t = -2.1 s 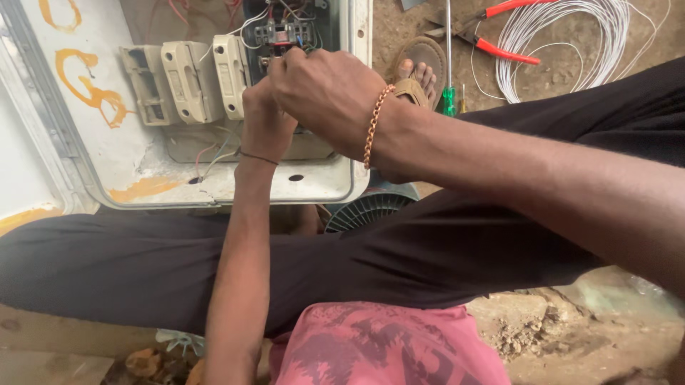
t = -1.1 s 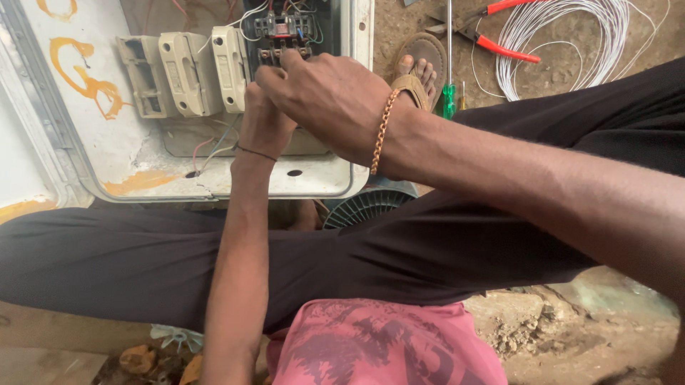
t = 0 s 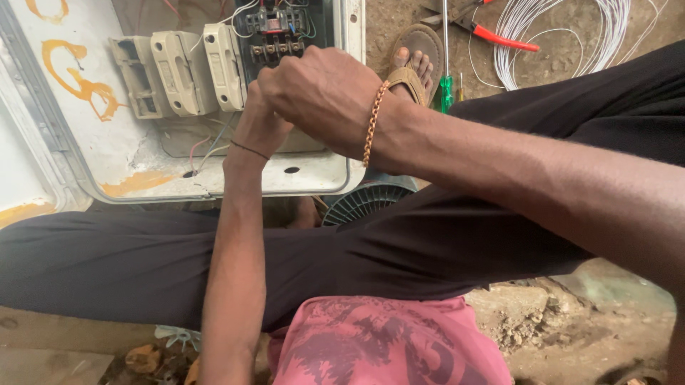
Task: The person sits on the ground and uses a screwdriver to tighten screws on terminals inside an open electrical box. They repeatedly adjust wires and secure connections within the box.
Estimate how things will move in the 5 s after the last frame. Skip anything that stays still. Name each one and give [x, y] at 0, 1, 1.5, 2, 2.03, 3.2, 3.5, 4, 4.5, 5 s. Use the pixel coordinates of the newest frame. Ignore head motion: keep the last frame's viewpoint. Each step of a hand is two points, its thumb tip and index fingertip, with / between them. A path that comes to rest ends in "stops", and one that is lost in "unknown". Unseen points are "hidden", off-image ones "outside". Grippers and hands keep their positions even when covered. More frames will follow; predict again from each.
left hand: [301, 103]/[294, 91] [301, 73]/[302, 57] [298, 73]/[305, 57] [296, 73]/[302, 63] [296, 73]/[301, 62] [296, 71]/[298, 58] [295, 72]/[297, 61] [295, 74]/[301, 59] [295, 72]/[303, 59] [302, 76]/[299, 60]
right hand: [299, 97]/[296, 86] [351, 88]/[308, 61] [343, 84]/[311, 51] [337, 91]/[297, 59] [333, 90]/[295, 59] [323, 83]/[281, 39] [317, 79]/[286, 44] [325, 62]/[329, 48] [319, 72]/[289, 49] [308, 81]/[309, 61]

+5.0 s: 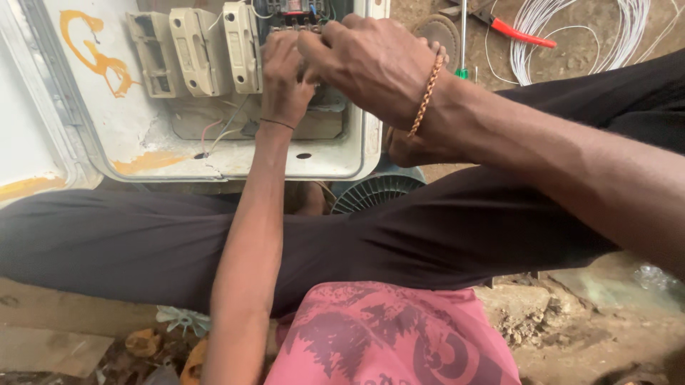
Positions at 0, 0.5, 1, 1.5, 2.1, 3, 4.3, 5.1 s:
green-handled screwdriver: [320, 31] [320, 21] [351, 51] hidden hidden hidden hidden hidden
left hand: [316, 61]/[314, 43] [324, 60]/[330, 49] [334, 60]/[345, 48] [328, 60]/[340, 50] [325, 58]/[330, 48] [337, 48]/[341, 42] [325, 63]/[329, 60] [341, 56]/[344, 47]
right hand: [324, 62]/[327, 41] [348, 57]/[348, 45] [370, 56]/[372, 40] [375, 64]/[382, 53] [346, 76]/[357, 74] [360, 48]/[370, 44] [355, 81]/[359, 73] [361, 52]/[358, 50]

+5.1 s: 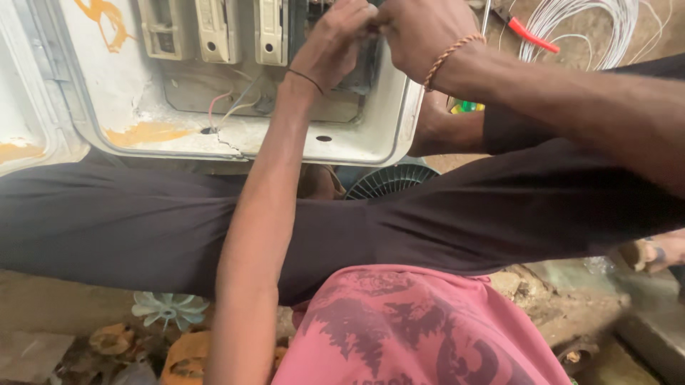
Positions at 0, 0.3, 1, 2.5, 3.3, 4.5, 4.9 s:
green-handled screwdriver: hidden hidden hidden hidden hidden [410, 11] [415, 38]
right hand: [392, 31]/[386, 28] [392, 47]/[395, 17] [405, 45]/[404, 24] [374, 44]/[377, 37] [404, 32]/[404, 28] [399, 23]/[396, 17] [436, 47]/[439, 43]

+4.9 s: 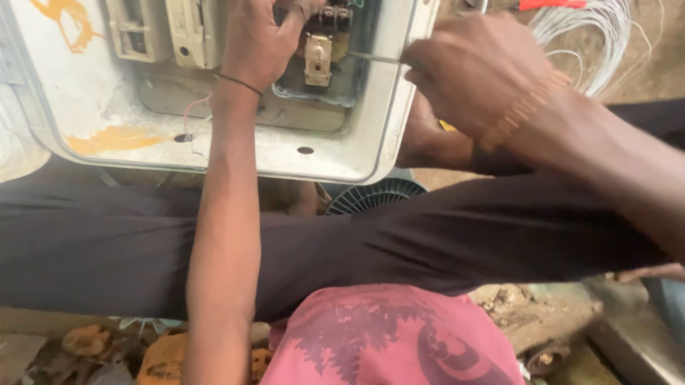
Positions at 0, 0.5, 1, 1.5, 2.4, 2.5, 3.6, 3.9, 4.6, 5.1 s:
green-handled screwdriver: [398, 62] [444, 82] [398, 75] [395, 70] [409, 70] [405, 70] [397, 53] [426, 47] [451, 26] [418, 45]
left hand: [316, 11]/[309, 1] [338, 74]/[336, 63] [360, 50]/[376, 41] [358, 52]/[373, 45] [355, 45]/[371, 38] [354, 45]/[371, 38] [375, 30]/[395, 23] [391, 35]/[409, 34] [366, 92]/[316, 60] [379, 89]/[331, 73]
right hand: [419, 73]/[423, 67] [478, 121]/[466, 87] [410, 93]/[406, 67] [400, 83]/[400, 59] [415, 84]/[416, 63] [410, 82]/[412, 62] [403, 66]/[405, 43] [418, 61]/[421, 37] [475, 35]/[478, 8] [432, 55]/[430, 30]

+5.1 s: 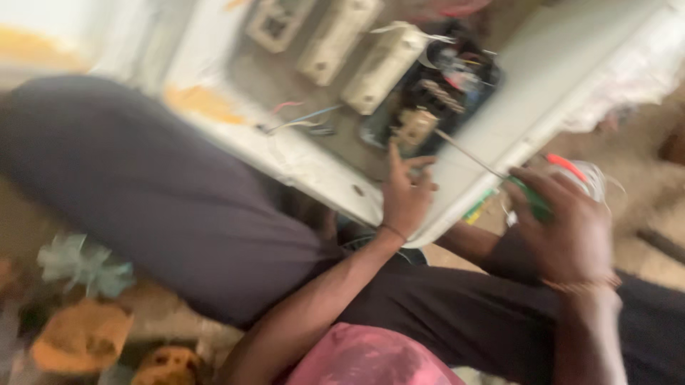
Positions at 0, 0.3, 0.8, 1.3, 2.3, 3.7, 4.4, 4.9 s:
green-handled screwdriver: [501, 176] [482, 169] [475, 163] [474, 155] stops
left hand: [429, 175]/[393, 139] [421, 174]/[420, 159] [420, 170]/[425, 158] [425, 168]/[430, 157] [430, 168]/[435, 156] stops
right hand: [510, 191]/[515, 171] [484, 189]/[490, 172] [473, 184]/[479, 160] [485, 187]/[480, 157] [497, 176]/[479, 159] [492, 175]/[478, 164] [488, 179]/[476, 165] [488, 180]/[476, 167]

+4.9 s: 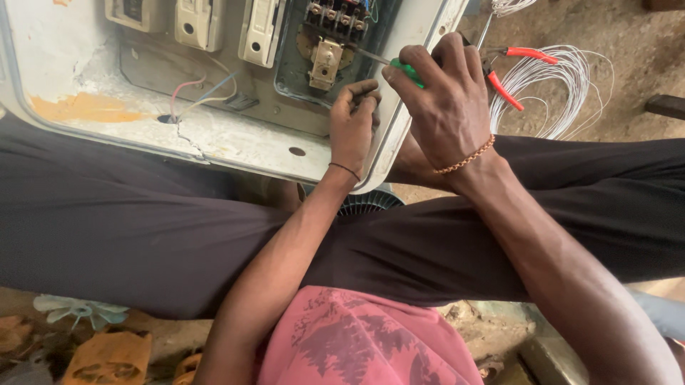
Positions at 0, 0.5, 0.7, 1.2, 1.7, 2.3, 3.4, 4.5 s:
green-handled screwdriver: [389, 62] [388, 64] [387, 65] [384, 60] [383, 66] [397, 66] [440, 188] [615, 41]
left hand: [374, 98]/[375, 85] [374, 97]/[377, 84] [375, 97]/[378, 83] [368, 95]/[376, 82] [353, 60]/[379, 45] [367, 44]/[379, 31] [348, 113]/[360, 104] outside/[335, 22]
right hand: [414, 84]/[396, 73] [417, 83]/[396, 75] [417, 86]/[396, 77] [409, 81]/[392, 68] [395, 82]/[396, 64] [404, 78]/[403, 62] [463, 210]/[459, 176] [617, 115]/[608, 81]

